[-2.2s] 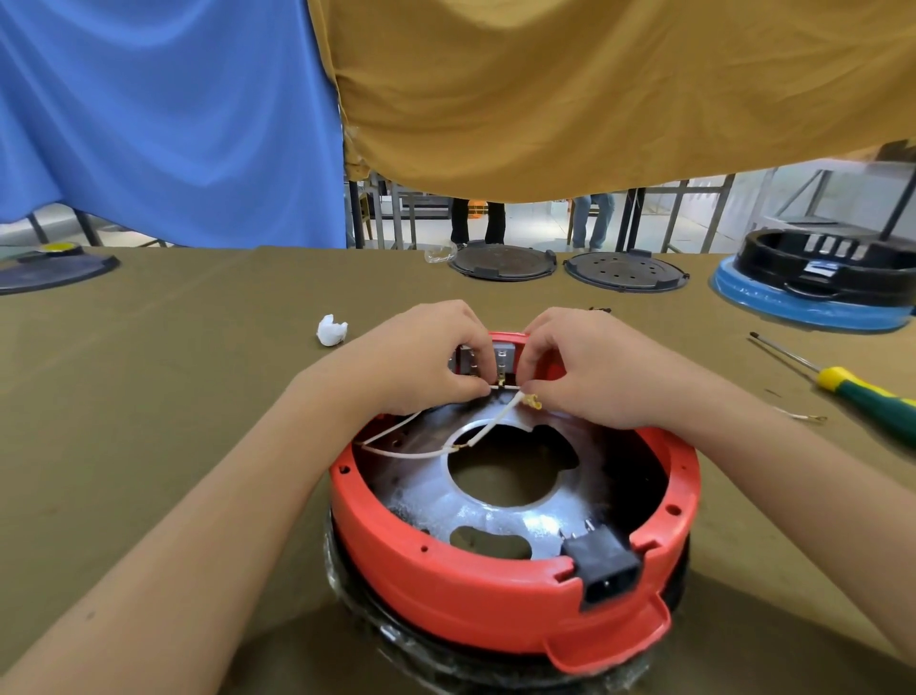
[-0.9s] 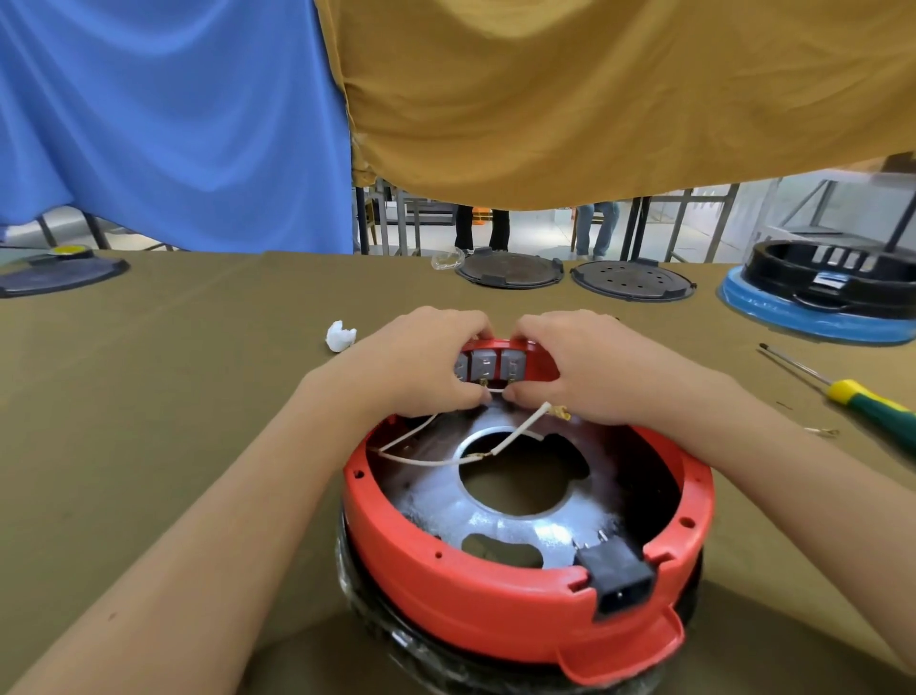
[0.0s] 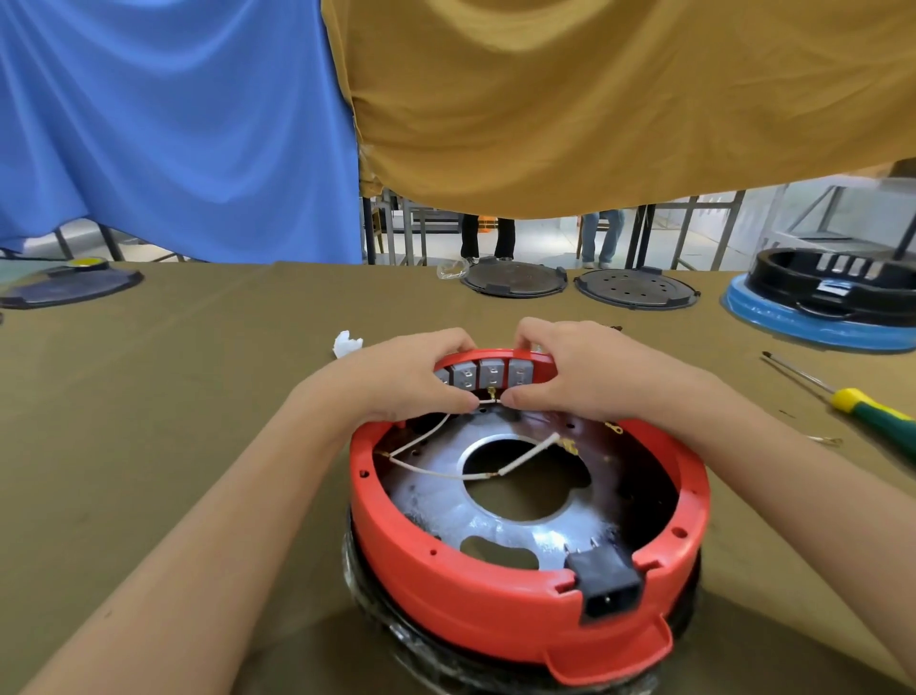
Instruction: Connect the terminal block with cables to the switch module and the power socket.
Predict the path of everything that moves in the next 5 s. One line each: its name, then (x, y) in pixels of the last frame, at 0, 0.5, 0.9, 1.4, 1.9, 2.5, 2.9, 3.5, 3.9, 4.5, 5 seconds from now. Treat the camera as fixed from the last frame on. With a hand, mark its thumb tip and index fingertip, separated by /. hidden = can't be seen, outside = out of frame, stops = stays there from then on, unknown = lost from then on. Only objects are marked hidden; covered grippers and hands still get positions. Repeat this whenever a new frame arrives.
red round appliance housing: (527, 516) (523, 513) (525, 516) (548, 520) (549, 530) (560, 528) (555, 526) (553, 521) (548, 524) (559, 514) (562, 516)
branched white wire harness with brass terminals: (449, 414) (450, 414) (449, 417) (439, 435) (451, 434) (576, 415) (617, 434) (654, 477) (646, 495) (657, 497) (654, 494)
left hand: (479, 398)/(481, 365) (481, 399)/(482, 370) (483, 400)/(481, 370) (462, 409)/(505, 365) (424, 411)/(471, 376) (442, 415)/(477, 385) (458, 418)/(471, 376) (476, 376)/(491, 345) (462, 393)/(495, 368) (458, 387)/(498, 379) (464, 386)/(500, 376)
right hand: (500, 392)/(520, 360) (545, 374)/(558, 382) (561, 400)/(554, 402) (476, 509)/(427, 486) (494, 435)/(475, 433) (544, 372)/(521, 373) (564, 391)/(532, 380) (525, 395)/(519, 403) (546, 361)/(536, 338) (527, 353)/(512, 347) (520, 369)/(499, 370)

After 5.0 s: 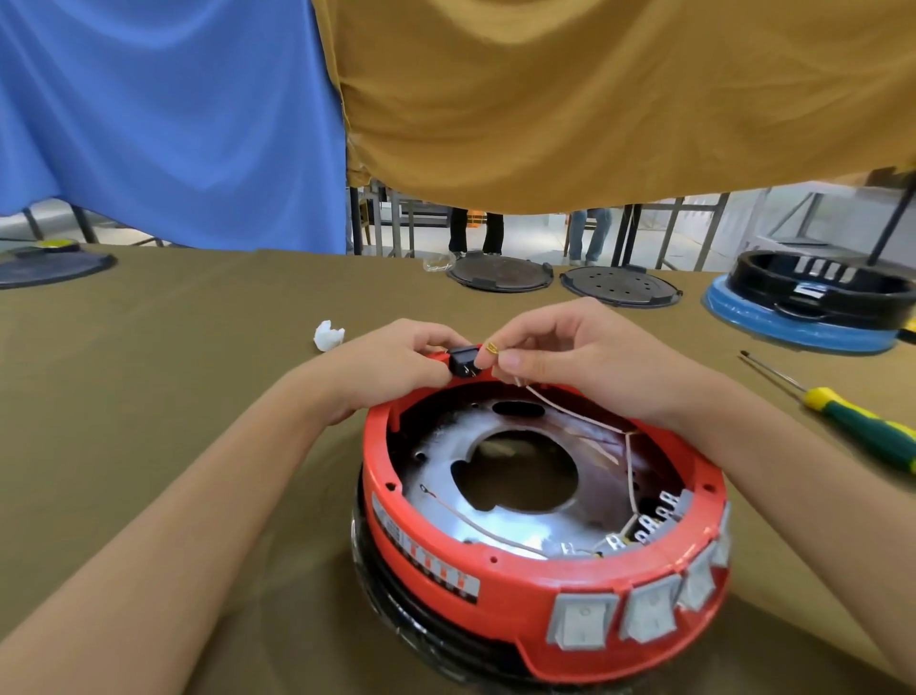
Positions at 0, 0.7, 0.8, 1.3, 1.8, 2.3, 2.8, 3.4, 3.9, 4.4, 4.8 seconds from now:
branched white wire harness with brass terminals: (631, 487) (632, 498) (631, 500) (621, 500) (623, 496) (621, 499) (617, 518) (609, 510) (626, 498) (621, 496) (621, 484)
right hand: (502, 361)/(481, 362) (503, 383)/(495, 388) (501, 382)/(495, 386) (496, 378)/(481, 386) (494, 378)/(483, 387) (486, 374)/(480, 388) (463, 372)/(475, 382) (473, 374)/(489, 379) (482, 385)/(490, 385) (483, 376)/(488, 391) (486, 343)/(503, 374)

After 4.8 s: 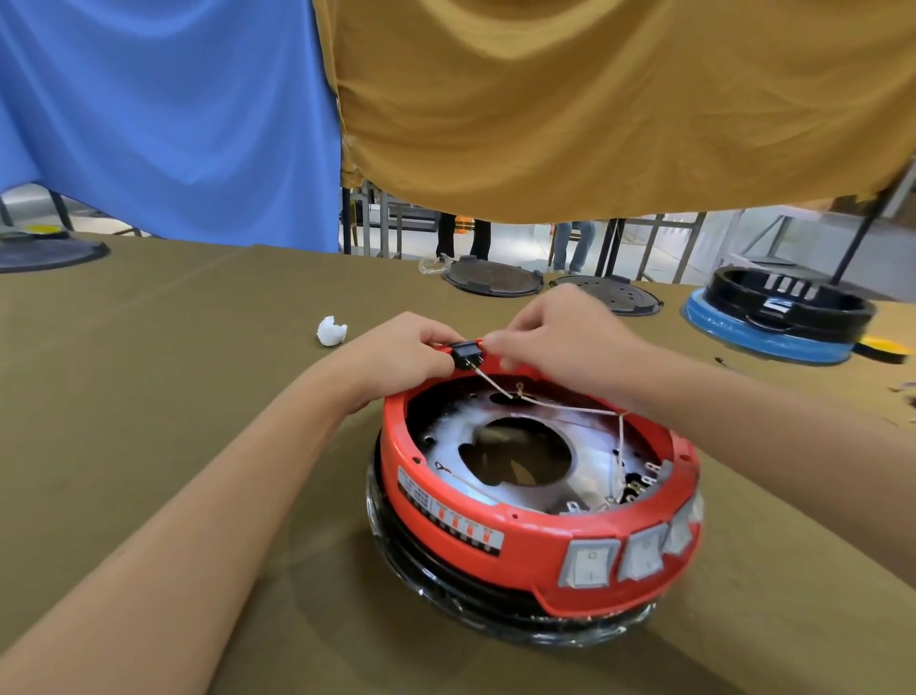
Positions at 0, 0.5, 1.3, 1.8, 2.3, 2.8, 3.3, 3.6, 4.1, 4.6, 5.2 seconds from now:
red round appliance housing: (534, 484) (527, 484) (519, 483) (496, 462) (494, 460) (492, 462) (512, 439) (494, 433) (517, 397) (516, 417) (537, 414)
branched white wire harness with brass terminals: (621, 451) (633, 467) (636, 454) (613, 437) (581, 413) (623, 407) (623, 407) (623, 407) (623, 407) (623, 407) (591, 462)
left hand: (448, 367)/(482, 365) (482, 379)/(501, 382) (515, 380)/(529, 348) (478, 371)/(475, 330) (482, 378)/(493, 378) (459, 351)/(470, 293) (418, 368)/(400, 359) (397, 347)/(416, 346) (412, 358)/(407, 298) (413, 387)/(416, 316) (425, 380)/(432, 305)
right hand: (490, 339)/(505, 368) (537, 388)/(537, 404) (551, 397)/(549, 339) (554, 405)/(582, 414) (574, 408)/(566, 413) (601, 364)/(605, 328) (622, 344)/(625, 325) (632, 371)/(617, 379) (622, 370)/(634, 313) (614, 387)/(599, 349) (483, 425)/(490, 420)

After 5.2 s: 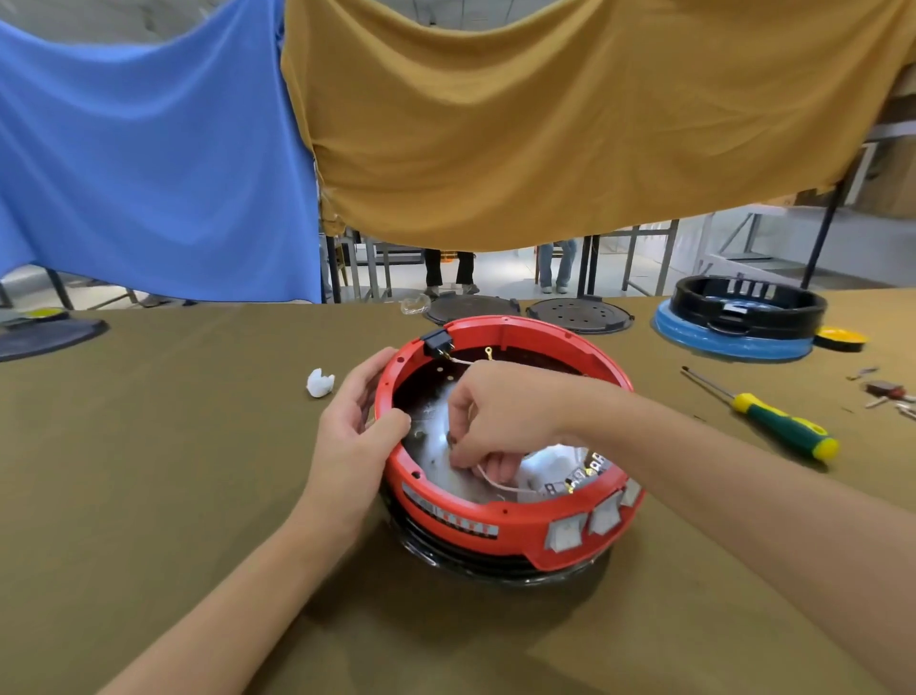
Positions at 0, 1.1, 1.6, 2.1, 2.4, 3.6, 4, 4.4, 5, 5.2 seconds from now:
red round appliance housing: (504, 446) (469, 450) (475, 452) (476, 452) (491, 459) (501, 473) stops
branched white wire harness with brass terminals: (537, 489) (566, 453) stops
short white wire with ring terminal: hidden (642, 423) (668, 395) (643, 373) (581, 358) (494, 347) (492, 339) (496, 357) (502, 360) (501, 366)
left hand: (401, 426)/(403, 356) (375, 410)/(387, 393) (392, 420)/(401, 397) (390, 428)/(404, 403) (401, 426)/(417, 400) (451, 346)/(457, 334) (434, 334)/(438, 331) (464, 357)/(467, 345) (481, 361)/(480, 347) (490, 368)/(489, 357)
right hand: (456, 461)/(463, 456) (646, 427)/(643, 424) (683, 396)/(664, 392) (659, 375)/(636, 374) (589, 360)/(574, 355) (523, 354)/(519, 336) (532, 350)/(537, 318) (515, 362)/(512, 348) (508, 367)/(506, 359) (492, 374)/(486, 363)

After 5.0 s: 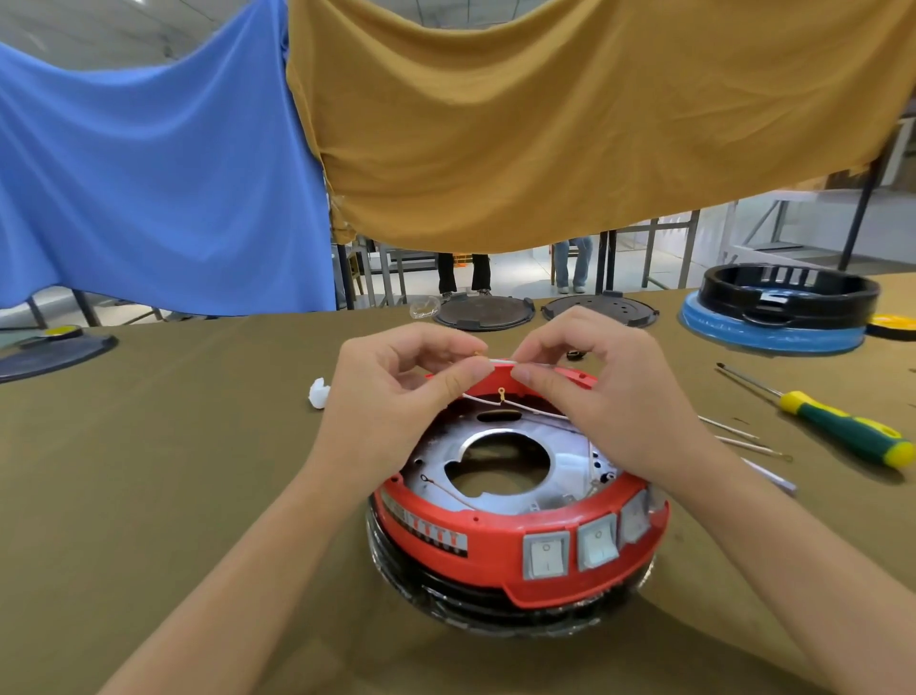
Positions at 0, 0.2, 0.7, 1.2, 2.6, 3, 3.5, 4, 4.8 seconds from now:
red round appliance housing: (515, 494) (515, 494) (515, 494) (512, 498) (550, 532) (550, 531) (529, 543) (513, 546) (525, 551)
short white wire with ring terminal: (511, 363) (510, 368) (522, 362) (532, 358) (459, 421) (458, 421) (518, 363) (547, 369) (530, 383)
left hand: (487, 364)/(485, 348) (497, 372)/(496, 359) (498, 374)/(498, 358) (420, 402)/(428, 377) (428, 412)/(445, 418) (428, 412)/(443, 416) (426, 413)/(436, 376) (411, 412)/(418, 381) (420, 412)/(425, 399)
right hand: (519, 370)/(517, 360) (500, 379)/(493, 366) (523, 365)/(510, 371) (526, 364)/(510, 361) (462, 411)/(464, 431) (467, 415)/(469, 437) (514, 374)/(520, 390) (545, 371)/(548, 387) (528, 386)/(532, 404)

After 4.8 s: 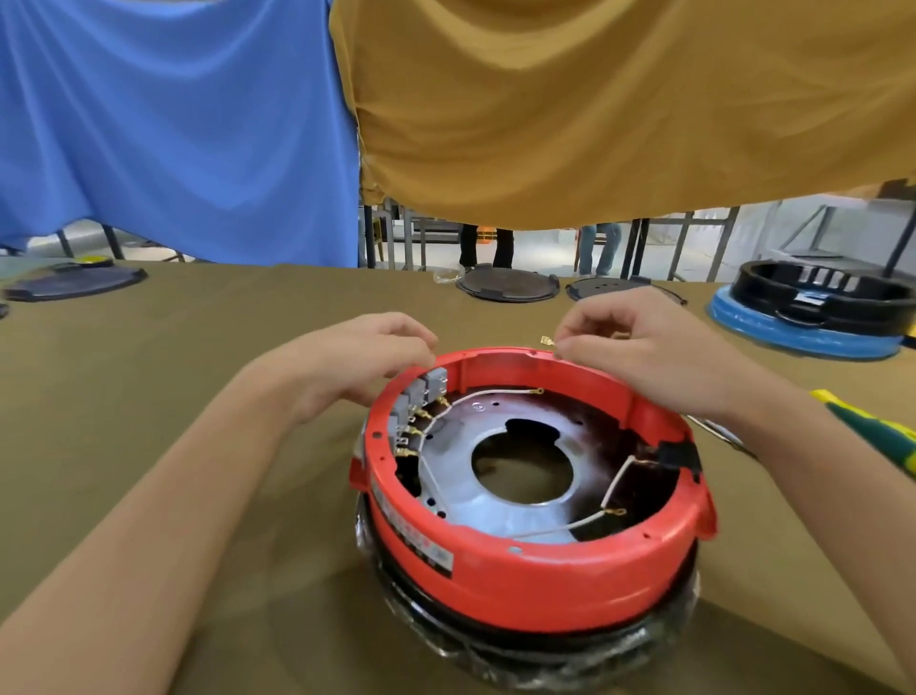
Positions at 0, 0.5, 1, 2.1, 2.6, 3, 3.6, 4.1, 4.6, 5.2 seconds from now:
red round appliance housing: (531, 509) (539, 507) (544, 507) (541, 508) (539, 508) (485, 445) (549, 487) (537, 527) (549, 534) (552, 533)
short white wire with ring terminal: (558, 344) (528, 421) (514, 425) (510, 426) (528, 413) (603, 348) (549, 350) (515, 372) (498, 383) (537, 410)
left hand: (443, 363)/(447, 353) (449, 375)/(466, 371) (448, 370)/(464, 369) (450, 371)/(464, 367) (452, 370)/(461, 364) (386, 345)/(360, 366) (463, 349)/(426, 373) (435, 397)/(441, 387) (464, 358)/(455, 393) (463, 358)/(458, 390)
right hand: (555, 347)/(558, 364) (472, 414)/(472, 421) (459, 409)/(451, 419) (452, 407)/(450, 414) (469, 397)/(469, 406) (554, 333)/(553, 342) (548, 350)/(551, 366) (520, 368)/(525, 390) (500, 383)/(502, 401) (499, 394)/(496, 412)

